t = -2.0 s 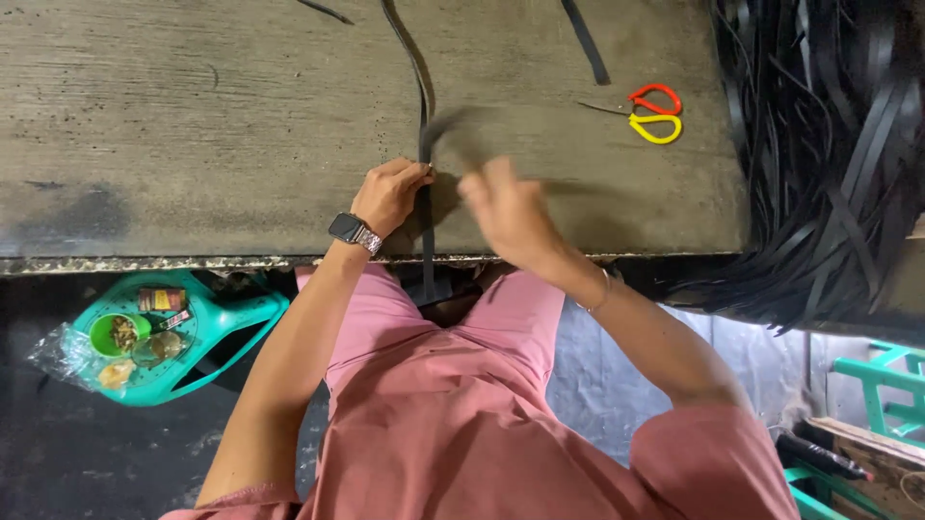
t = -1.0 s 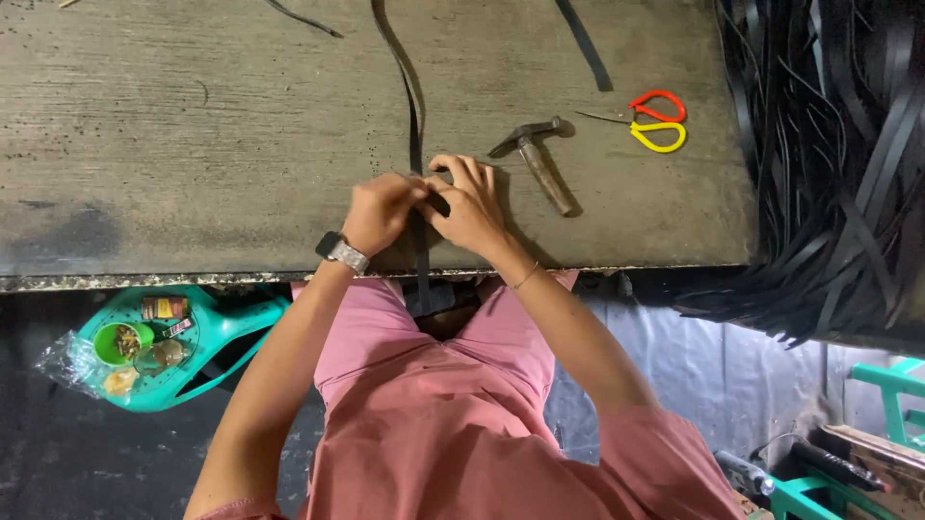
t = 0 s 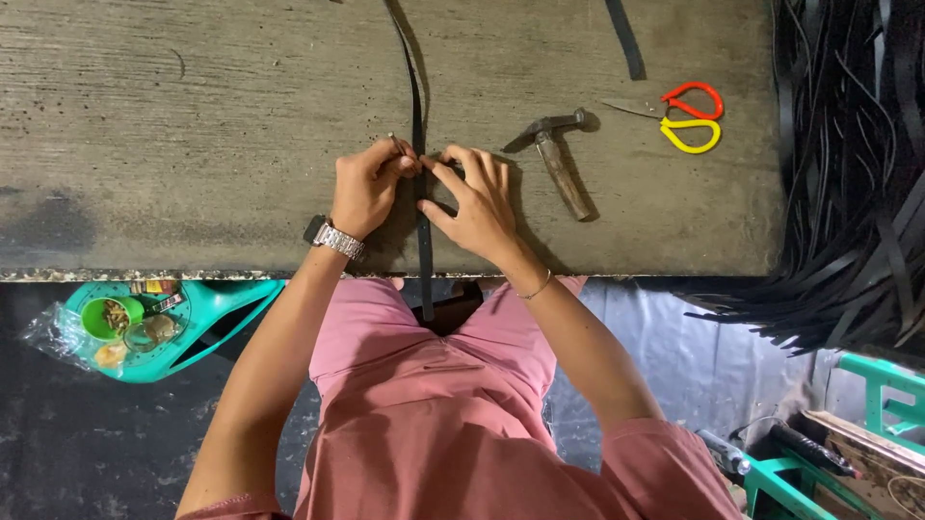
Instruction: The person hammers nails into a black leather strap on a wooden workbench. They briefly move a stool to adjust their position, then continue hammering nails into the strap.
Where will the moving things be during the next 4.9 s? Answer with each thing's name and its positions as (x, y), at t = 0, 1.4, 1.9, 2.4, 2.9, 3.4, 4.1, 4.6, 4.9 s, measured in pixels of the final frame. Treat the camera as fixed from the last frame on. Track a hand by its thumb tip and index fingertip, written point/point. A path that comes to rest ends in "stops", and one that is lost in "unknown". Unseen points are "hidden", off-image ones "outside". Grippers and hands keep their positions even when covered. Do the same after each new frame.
wooden-handled hammer: (558, 165) (556, 164) (558, 162) (491, 157) (518, 167) (468, 187) (534, 170) (517, 161) (515, 167)
thin metal nail punch: (396, 144) (399, 146) (409, 155) (412, 152) (413, 146) (428, 161) hidden hidden hidden
left hand: (412, 154)/(413, 162) (412, 157)/(417, 168) (415, 165)/(416, 177) (411, 166)/(414, 177) (410, 162)/(417, 172) (418, 170)/(422, 174) (426, 178)/(428, 186) (388, 148)/(396, 164) (401, 152)/(407, 163)
right hand: (424, 204)/(425, 163) (553, 184)/(569, 167) (555, 180)/(570, 168) (485, 191)/(498, 192) (511, 192)/(521, 193) (465, 215)/(485, 217) (527, 194)/(536, 219) (514, 175)/(531, 160) (516, 177)/(530, 165)

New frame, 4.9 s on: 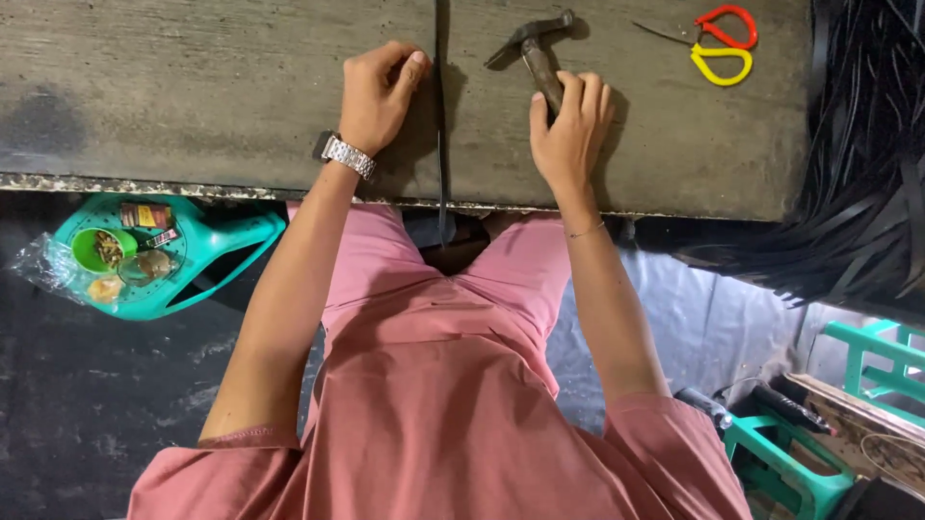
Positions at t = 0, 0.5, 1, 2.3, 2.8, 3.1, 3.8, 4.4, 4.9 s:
wooden-handled hammer: (543, 75) (543, 72) (543, 71) (609, 65) (542, 70) stops
left hand: (421, 53)/(425, 70) (426, 57)/(429, 71) (422, 57)/(416, 85) (398, 47)/(411, 67) (338, 83)/(281, 26) (340, 80)/(280, 21) (332, 81)/(275, 23) (340, 96)/(293, 53) (417, 266)/(371, 256)
right hand: (540, 95)/(556, 81) (542, 95)/(559, 81) (544, 97)/(561, 80) (598, 81)/(607, 91) (553, 104)/(586, 51) (544, 103)/(576, 31) (540, 112)/(544, 48) (549, 136)/(549, 69) (549, 127)/(550, 61)

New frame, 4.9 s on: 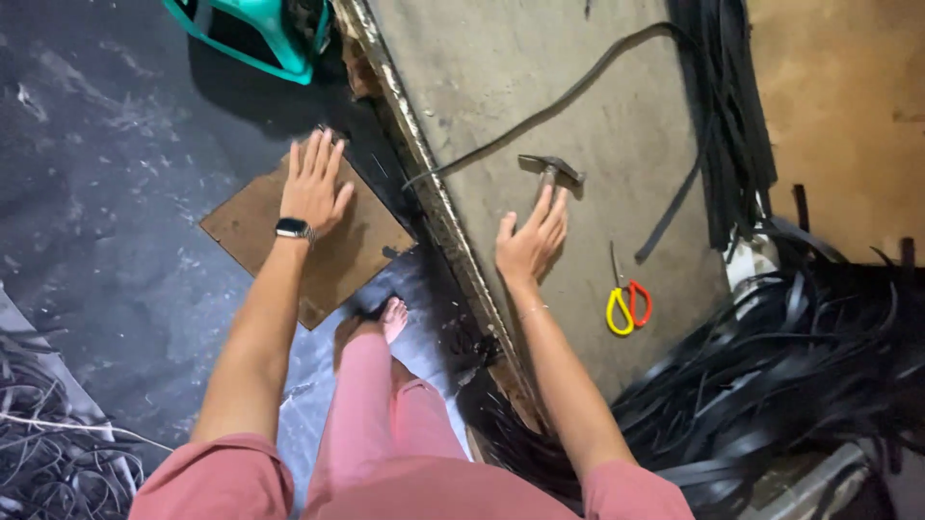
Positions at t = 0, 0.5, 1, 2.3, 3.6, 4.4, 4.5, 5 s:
square wooden-topped stool: (308, 234) (308, 234) (298, 237) (265, 259) (250, 253) (203, 237) (219, 234) (239, 222)
left hand: (356, 183)/(344, 140) (338, 206)/(324, 164) (341, 253)/(328, 210) (276, 298)/(269, 289) (228, 315)/(194, 285) (284, 254)/(268, 220) (331, 257)/(326, 224) (330, 226)/(311, 219)
right hand: (512, 216)/(551, 187) (341, 245)/(341, 209) (329, 228)/(328, 193) (306, 294)/(308, 254) (340, 254)/(342, 227) (308, 231)/(304, 204) (314, 242)/(310, 213) (385, 204)/(383, 199)

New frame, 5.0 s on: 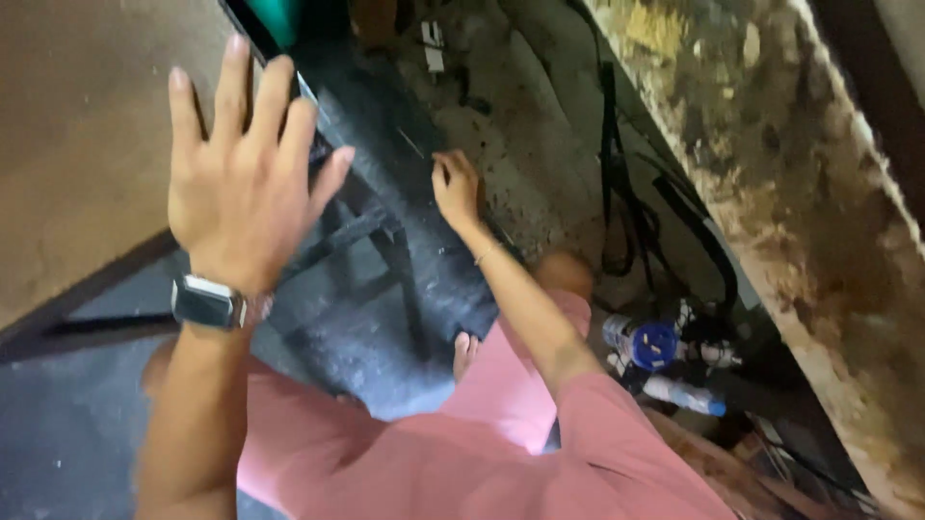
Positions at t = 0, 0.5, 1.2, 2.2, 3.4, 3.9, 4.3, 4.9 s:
thin metal nail punch: (412, 143) (404, 133) hidden (316, 108) outside outside outside outside
square wooden-topped stool: (94, 130) (29, 69) outside (82, 175) outside outside hidden hidden
left hand: (345, 142)/(296, 119) (349, 116)/(298, 107) (346, 143)/(309, 114) outside outside outside outside outside
right hand: (439, 162)/(433, 155) (408, 148)/(404, 143) (387, 160)/(386, 152) (310, 140)/(312, 157) outside unknown

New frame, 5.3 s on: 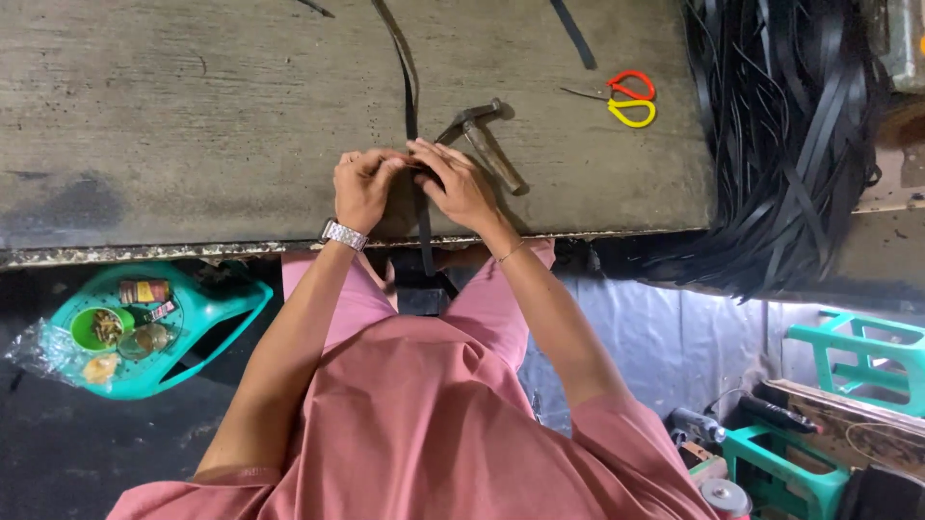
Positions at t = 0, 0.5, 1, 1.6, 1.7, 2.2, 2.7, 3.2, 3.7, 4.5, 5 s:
wooden-handled hammer: (488, 149) (488, 149) (488, 149) (488, 149) (488, 149) (488, 149) (488, 149) (488, 149) (476, 144) (425, 158) (473, 103)
long black leather strap: (412, 127) (401, 127) (394, 120) (380, 128) (382, 124) (381, 131) (376, 132) (376, 135) (375, 131) stops
thin metal nail punch: (410, 159) (365, 150) (351, 136) (356, 139) (345, 133) (330, 130) (344, 141) (354, 148) (382, 159) stops
left hand: (405, 159)/(406, 156) (342, 129)/(369, 147) (368, 143)/(360, 131) (372, 135)/(370, 147) (354, 127)/(362, 138) (343, 123)/(358, 134) (368, 140)/(372, 152) (377, 151)/(377, 156) (388, 167)/(385, 168) (392, 170)/(379, 178) (387, 168)/(379, 174)
right hand: (419, 175)/(412, 154) (384, 188)/(388, 149) (373, 185)/(378, 140) (387, 187)/(379, 139) (378, 195)/(381, 138) (379, 212)/(380, 162) (383, 194)/(375, 147) (383, 194)/(376, 147) (469, 156)/(487, 143) (412, 172)/(436, 157) (439, 139)/(437, 105)

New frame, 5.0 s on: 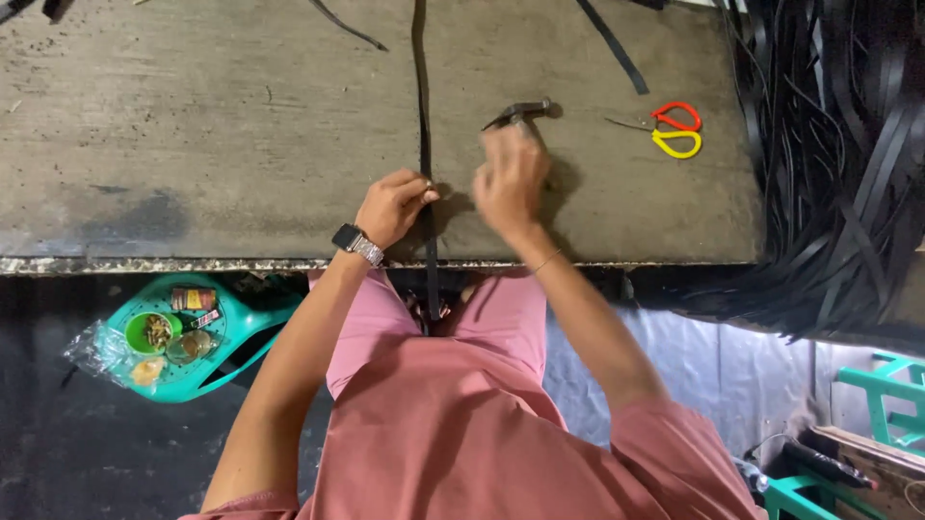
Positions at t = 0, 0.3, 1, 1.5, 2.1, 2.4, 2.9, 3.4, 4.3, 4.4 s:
wooden-handled hammer: (525, 134) (532, 138) (532, 138) (532, 138) (532, 138) (532, 138) (505, 173) (470, 210) (527, 148) (527, 148)
thin metal nail punch: (432, 185) (424, 180) (404, 167) (407, 165) (412, 169) (423, 180) (432, 182) (432, 183) (433, 185) hidden
left hand: (434, 192)/(426, 198) (438, 184)/(431, 192) (419, 173)/(423, 175) (422, 171)/(423, 179) (420, 177)/(420, 186) (428, 186)/(421, 194) (434, 186)/(425, 194) (432, 189)/(423, 198) (434, 191)/(428, 188) (435, 193)/(431, 191)
right hand: (486, 166)/(487, 134) (421, 213)/(427, 181) (425, 223)/(425, 177) (425, 222)/(426, 177) (425, 225)/(426, 178) (495, 170)/(521, 138) (486, 196)/(497, 209) (466, 232)/(488, 239) (450, 190)/(445, 163) (426, 208)/(430, 184)

